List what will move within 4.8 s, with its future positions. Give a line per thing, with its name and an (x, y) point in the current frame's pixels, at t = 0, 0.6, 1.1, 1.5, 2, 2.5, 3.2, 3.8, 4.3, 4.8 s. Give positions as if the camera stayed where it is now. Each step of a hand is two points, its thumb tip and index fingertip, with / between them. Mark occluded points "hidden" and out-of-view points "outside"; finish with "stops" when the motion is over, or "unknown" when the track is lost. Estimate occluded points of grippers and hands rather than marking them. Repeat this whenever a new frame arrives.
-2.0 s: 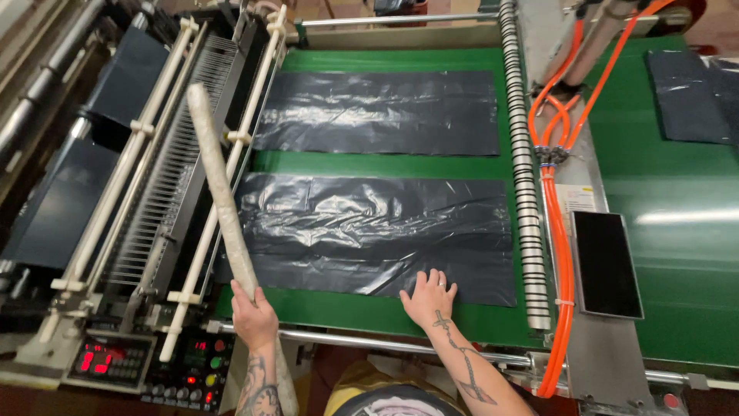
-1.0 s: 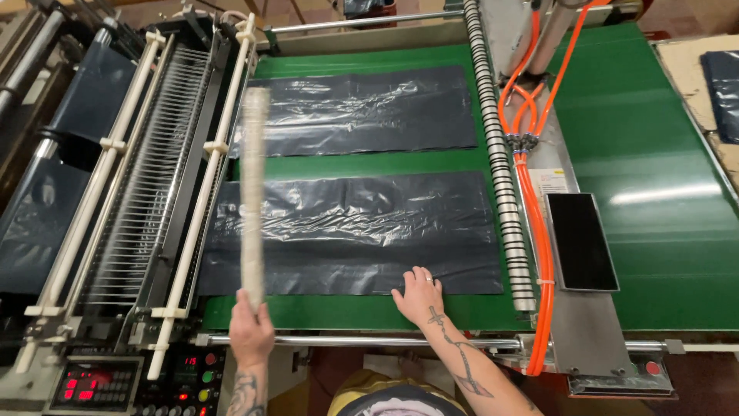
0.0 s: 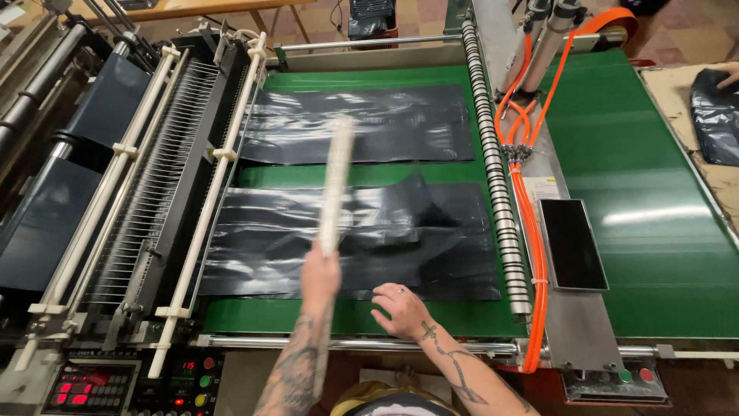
long white wrapped stick: (330, 225) (297, 237) (213, 269) (291, 234) (391, 243) (227, 271) (320, 230) (306, 249) (241, 263) (325, 226)
left hand: (338, 253)/(323, 240) (290, 293)/(278, 274) (239, 317)/(216, 312) (300, 270)/(283, 258) (375, 280)/(369, 256) (251, 320)/(226, 313) (324, 258)/(308, 244) (297, 297)/(286, 279) (255, 319)/(236, 308) (329, 247)/(313, 234)
right hand: (371, 311)/(372, 301) (397, 298)/(410, 279) (396, 298)/(409, 279) (371, 307)/(372, 290) (396, 299)/(408, 280) (390, 295)/(396, 283) (373, 306)/(379, 301) (401, 301)/(409, 285) (397, 301)/(408, 286) (368, 310)/(370, 292)

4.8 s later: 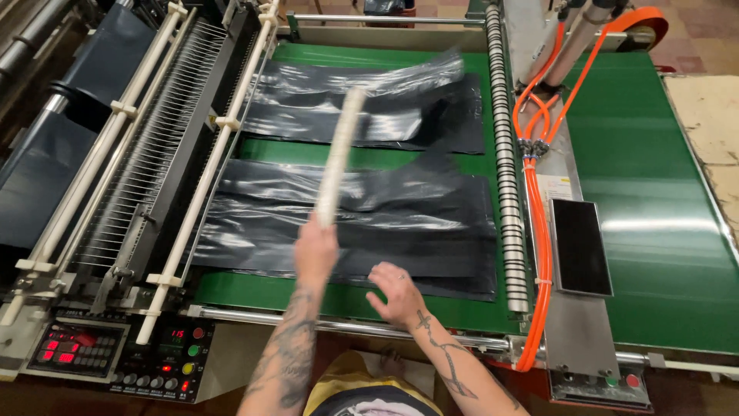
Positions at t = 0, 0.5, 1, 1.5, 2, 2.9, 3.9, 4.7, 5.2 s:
long white wrapped stick: (328, 206) (346, 219) (226, 228) (283, 217) (395, 231) (225, 239) hidden (234, 246) (230, 238)
left hand: (330, 227)/(314, 212) (335, 255)/(326, 234) (245, 282)/(221, 272) (292, 246)/(274, 232) (390, 248)/(384, 230) (243, 293)/(219, 285) unknown
right hand: (364, 294)/(368, 276) (391, 278)/(407, 263) (384, 281)/(399, 266) (358, 314)/(358, 296) (391, 286)/(400, 269) (391, 284)/(397, 269) (381, 288)/(388, 284) (387, 314)/(398, 307) (377, 315)/(379, 299)

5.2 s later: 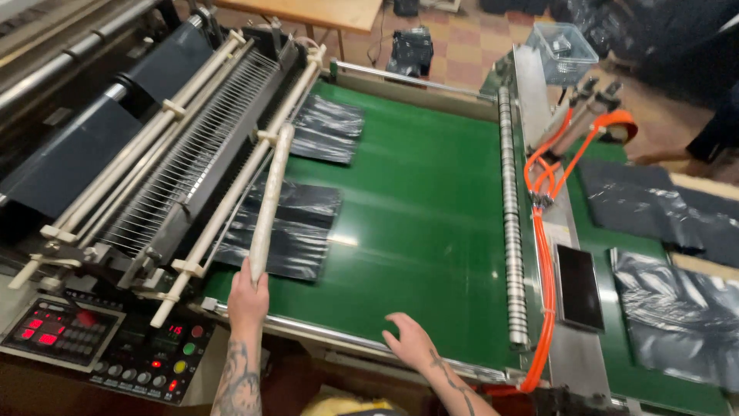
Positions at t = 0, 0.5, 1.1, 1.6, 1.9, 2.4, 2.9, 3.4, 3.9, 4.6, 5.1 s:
long white wrapped stick: (262, 237) (380, 242) (293, 256) (288, 254) (285, 250) (328, 201) (392, 248) (281, 247) (291, 195) (386, 272) (273, 228)
left hand: (264, 276)/(247, 259) (363, 264)/(360, 245) (277, 311)/(266, 291) (278, 306)/(264, 288) (274, 301)/(260, 284) (327, 221)/(315, 207) (378, 270)/(373, 252) (277, 299)/(263, 280) (294, 227)/(280, 211) (356, 299)/(357, 278) (267, 280)/(253, 259)
right hand: (385, 332)/(386, 318) (412, 313)/(424, 303) (413, 310)/(425, 303) (413, 313)/(426, 303) (413, 312)/(426, 304) (415, 306)/(422, 311) (408, 311)/(417, 320) (403, 314)/(417, 309) (407, 318)/(415, 316) stops

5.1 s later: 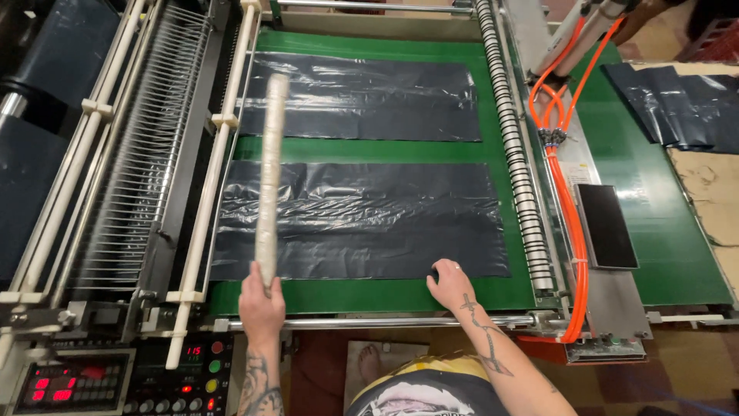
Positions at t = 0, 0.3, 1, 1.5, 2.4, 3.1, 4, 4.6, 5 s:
long white wrapped stick: (267, 225) (259, 194) (408, 188) (269, 221) (415, 202) (259, 223) (417, 202) (281, 218) (253, 226)
left hand: (277, 280)/(255, 263) (273, 238)/(250, 221) (402, 196)/(402, 193) (286, 279)/(261, 262) (419, 202)/(405, 188) (277, 277)/(254, 263) (418, 203)/(409, 190) (294, 273)/(275, 255) (278, 276)/(254, 263)

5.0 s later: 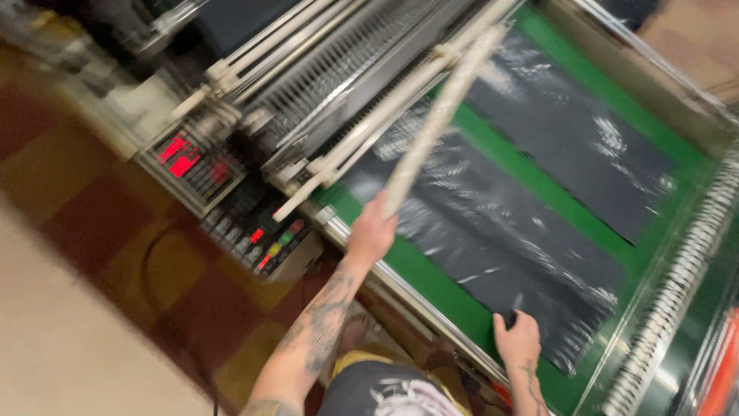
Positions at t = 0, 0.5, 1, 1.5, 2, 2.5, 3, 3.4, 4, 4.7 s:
long white wrapped stick: (413, 162) (498, 223) (492, 207) (416, 153) (447, 194) (454, 199) (414, 171) (431, 155) (545, 274) (400, 183)
left hand: (397, 215)/(388, 189) (466, 247)/(473, 221) (453, 241)/(460, 215) (396, 216)/(386, 191) (410, 231)/(414, 205) (414, 234)/(419, 208) (393, 223)/(385, 197) (416, 199)/(406, 173) (535, 284)/(533, 266) (373, 243)/(367, 218)
right hand: (498, 314)/(516, 311) (482, 316)/(505, 311) (482, 314)/(501, 314) (480, 314)/(497, 313) (485, 314)/(493, 310) (483, 314)/(498, 311) (471, 318)/(479, 311) (452, 310)/(458, 294) (497, 353)/(505, 354) (490, 347)/(489, 351)

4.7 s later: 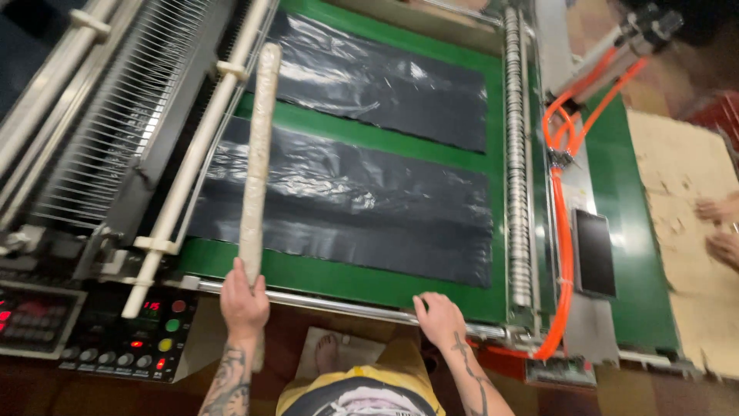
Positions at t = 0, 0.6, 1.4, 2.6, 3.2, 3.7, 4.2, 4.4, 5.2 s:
long white wrapped stick: (253, 208) (361, 195) (270, 201) (249, 193) (257, 199) (252, 207) (266, 160) (386, 186) hidden
left hand: (262, 276)/(239, 258) (361, 212)/(356, 192) (269, 271)/(251, 255) (260, 270)/(235, 255) (260, 273)/(241, 257) (257, 274)/(236, 257) (272, 182)/(252, 163) (386, 190)/(379, 179) unknown
right hand: (415, 299)/(419, 302) (402, 278)/(414, 264) (415, 292)/(422, 308) (416, 286)/(420, 298) (412, 298)/(415, 305) (410, 299)/(414, 308) (410, 300)/(412, 310) (408, 300)/(416, 311) (402, 298)/(411, 319)

